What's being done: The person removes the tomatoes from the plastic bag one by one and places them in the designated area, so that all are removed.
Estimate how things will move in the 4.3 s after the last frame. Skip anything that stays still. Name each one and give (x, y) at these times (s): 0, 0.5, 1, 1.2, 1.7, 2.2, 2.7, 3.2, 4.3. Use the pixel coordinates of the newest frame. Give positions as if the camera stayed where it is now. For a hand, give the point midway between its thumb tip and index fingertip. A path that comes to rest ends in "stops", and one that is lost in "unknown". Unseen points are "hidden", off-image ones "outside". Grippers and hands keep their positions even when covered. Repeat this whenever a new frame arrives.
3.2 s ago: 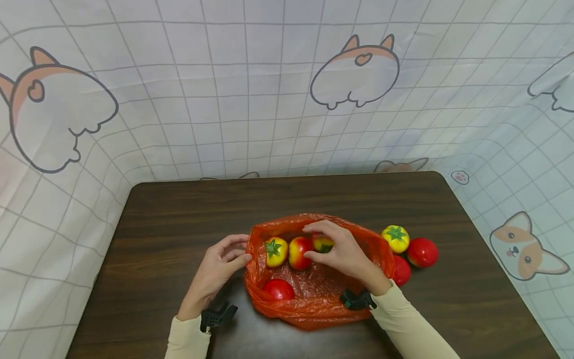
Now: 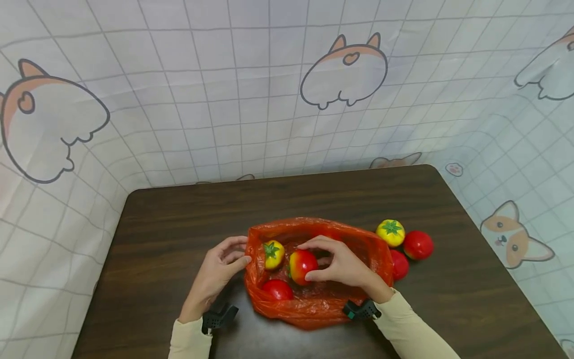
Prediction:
red and yellow tomato: (303, 267) (302, 263) (316, 255) (318, 255) (342, 246) (374, 239) (398, 240) (414, 245) (427, 269)
right hand: (299, 257) (303, 255) (316, 247) (319, 246) (343, 237) (374, 231) (397, 231) (411, 235) (422, 256)

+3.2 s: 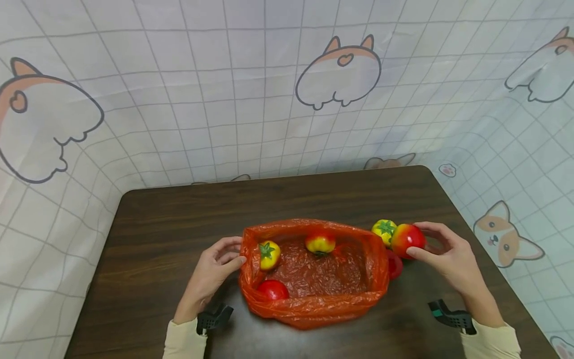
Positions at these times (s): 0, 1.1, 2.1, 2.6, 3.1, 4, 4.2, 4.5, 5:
red and yellow tomato: (408, 241) (421, 265) (417, 272) (413, 274) stops
right hand: (406, 234) (417, 255) (407, 264) (411, 260) (412, 253) (350, 241) (340, 241) (328, 242) (323, 237)

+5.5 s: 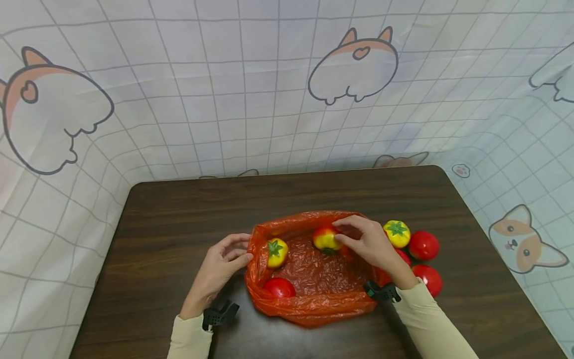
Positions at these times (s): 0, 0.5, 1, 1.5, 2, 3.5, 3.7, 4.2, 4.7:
red and yellow tomato: (327, 238) (326, 239) (325, 240) (325, 241) (325, 238) (377, 223) (390, 221) (423, 223) (445, 234)
right hand: (332, 231) (329, 232) (326, 236) (326, 238) (329, 236) (383, 222) (395, 221) (425, 223) (444, 233)

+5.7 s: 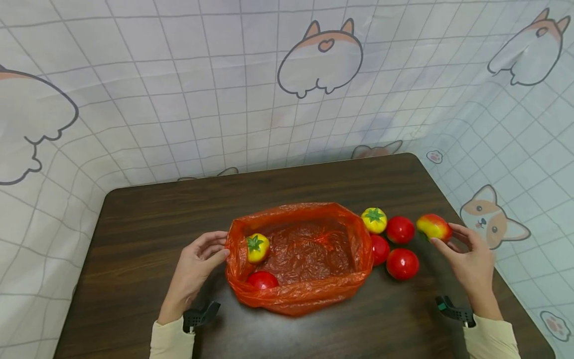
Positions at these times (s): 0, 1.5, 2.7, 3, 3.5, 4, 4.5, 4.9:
red and yellow tomato: (434, 228) (430, 240) stops
right hand: (433, 229) (439, 233) (372, 214) (347, 216) (310, 217) (286, 229) (272, 251) (267, 264)

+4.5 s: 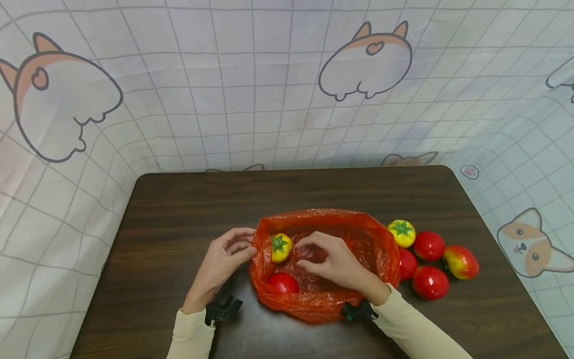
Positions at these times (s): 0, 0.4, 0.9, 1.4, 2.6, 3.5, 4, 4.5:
red and yellow tomato: (283, 285) (283, 285) (283, 285) (284, 286) (289, 279) (308, 264) (319, 254) (332, 247)
right hand: (296, 254) (289, 267) (286, 277) (283, 282) (288, 277) (307, 263) (318, 254) (332, 246)

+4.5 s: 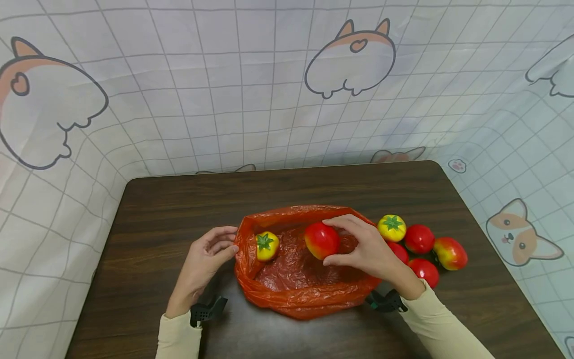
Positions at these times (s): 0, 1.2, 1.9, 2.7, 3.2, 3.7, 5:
red and yellow tomato: (321, 241) (388, 195) (406, 192) (408, 203) (409, 208) stops
right hand: (322, 240) (386, 195) (401, 190) (402, 200) (403, 205) (405, 206) (384, 197)

